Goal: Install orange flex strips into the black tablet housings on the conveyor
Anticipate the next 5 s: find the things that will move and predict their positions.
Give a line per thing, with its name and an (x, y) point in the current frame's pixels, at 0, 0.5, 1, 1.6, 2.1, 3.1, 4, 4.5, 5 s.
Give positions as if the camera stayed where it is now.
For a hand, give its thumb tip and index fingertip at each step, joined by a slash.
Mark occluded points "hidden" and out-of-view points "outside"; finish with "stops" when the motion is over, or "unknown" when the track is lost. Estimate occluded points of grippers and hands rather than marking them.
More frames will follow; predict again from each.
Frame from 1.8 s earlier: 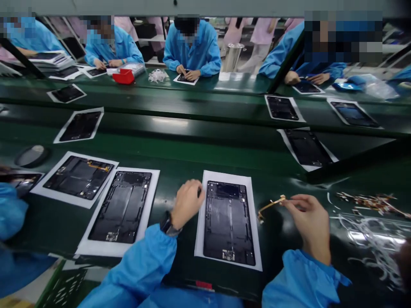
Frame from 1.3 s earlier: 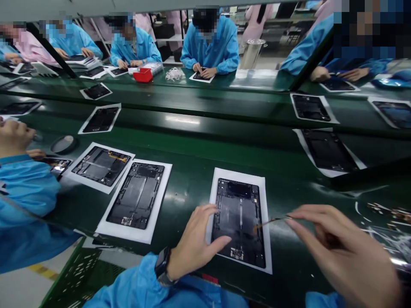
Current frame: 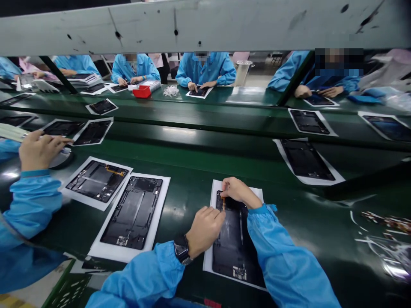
left hand: (222, 217)/(223, 219) (222, 220)/(226, 217) (223, 223)/(226, 221) (224, 223)/(226, 220) (226, 227)/(225, 224) (218, 235)/(223, 218) (217, 236)/(219, 213) (217, 235)/(220, 213) (220, 216)/(221, 205)
right hand: (222, 195)/(223, 192) (223, 197)/(226, 191) (222, 196)/(227, 191) (223, 196)/(228, 190) (222, 196)/(228, 190) (232, 225)/(227, 225) (222, 227)/(218, 228) (223, 225)/(223, 230) (258, 220)/(254, 218)

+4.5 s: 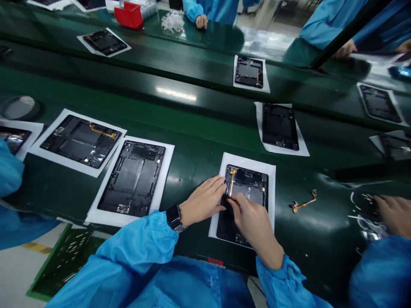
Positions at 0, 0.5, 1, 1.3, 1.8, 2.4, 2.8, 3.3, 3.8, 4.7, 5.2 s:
black tablet housing on white foam sheet: (243, 207) (243, 207) (243, 207) (244, 208) (246, 207) (250, 208) (250, 207) (250, 209) (252, 208) (227, 175) (206, 165)
orange flex strip: (231, 185) (231, 185) (227, 184) (227, 185) (228, 184) (231, 185) (231, 185) (231, 186) (233, 186) (205, 156) (187, 149)
orange flex strip: (304, 203) (304, 203) (311, 202) (312, 201) (311, 199) (314, 200) (365, 217) (361, 213) (368, 217) (250, 155) (276, 164)
left hand: (224, 208)/(231, 189) (232, 191)/(234, 180) (235, 161)/(234, 157) (235, 165)/(230, 162) (236, 161)/(228, 161) (238, 161)/(229, 162) (236, 160)/(229, 162) (237, 161)/(228, 162) (237, 161)/(229, 162) (210, 134)/(204, 135) (192, 127)/(188, 128)
right hand: (233, 200)/(232, 203) (274, 198)/(269, 196) (300, 211)/(296, 207) (299, 208)/(295, 205) (301, 201)/(297, 200) (302, 201)/(299, 204) outside/(403, 239) outside outside (278, 199)/(280, 192) (285, 172)/(280, 177)

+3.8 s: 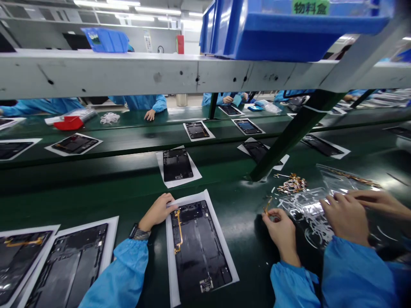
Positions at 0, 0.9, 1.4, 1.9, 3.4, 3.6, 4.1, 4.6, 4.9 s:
black tablet housing on white foam sheet: (198, 246) (167, 224) (151, 223) (110, 172) (66, 190) stops
orange flex strip: (180, 231) (147, 215) (132, 215) (100, 167) (56, 186) stops
black tablet housing on white foam sheet: (177, 164) (177, 164) (177, 164) (177, 164) (196, 256) stops
orange flex strip: (268, 205) (188, 194) (207, 193) (227, 199) (246, 251) (197, 263) (179, 227) stops
left hand: (178, 204)/(174, 208) (148, 192)/(144, 195) (134, 192)/(131, 194) (135, 159)/(134, 156) outside/(209, 293) (215, 293)/(200, 239) (171, 249)/(176, 244) (177, 248)/(179, 247) (177, 250)/(180, 246)
right hand: (305, 202)/(308, 214) (221, 222)/(222, 214) (214, 197)/(217, 201) (223, 205)/(227, 210) (252, 251)/(248, 241) (215, 251)/(213, 246) (178, 215)/(179, 217) (178, 214)/(180, 211) (180, 214)/(183, 210)

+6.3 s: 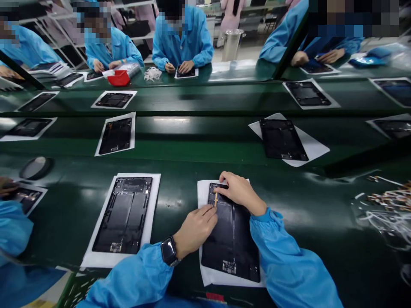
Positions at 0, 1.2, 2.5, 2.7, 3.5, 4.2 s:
orange flex strip: (216, 200) (216, 201) (215, 202) (215, 204) (215, 202) (213, 209)
left hand: (215, 220)/(217, 217) (216, 222)/(217, 218) (209, 231)/(217, 218) (206, 222)/(213, 218) (209, 229)/(216, 219) (204, 222)/(210, 204)
right hand: (217, 190)/(221, 183) (216, 189)/(221, 183) (234, 210)/(235, 210) (234, 211)/(235, 211) (234, 210)/(234, 211) (226, 222)/(226, 220)

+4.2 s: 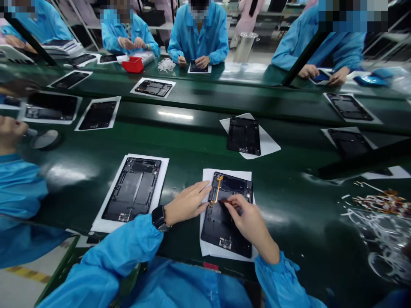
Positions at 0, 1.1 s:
left hand: (207, 203)/(215, 188) (210, 214)/(213, 189)
right hand: (228, 204)/(228, 203) (214, 204)/(213, 208)

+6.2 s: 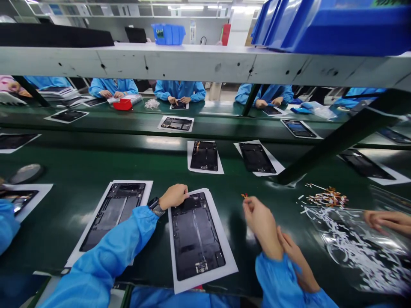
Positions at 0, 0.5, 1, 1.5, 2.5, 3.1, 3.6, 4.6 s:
black tablet housing on white foam sheet: (196, 235) (211, 226) (209, 224) stops
orange flex strip: hidden (250, 210) (249, 216) (239, 214) (200, 201) (194, 200) stops
left hand: (188, 196)/(186, 195) (202, 189)/(201, 189) (190, 198)/(189, 193) (184, 191)/(185, 193) (193, 214)/(198, 207) (194, 211)/(195, 212) (194, 212)/(198, 210) (195, 215)/(197, 214)

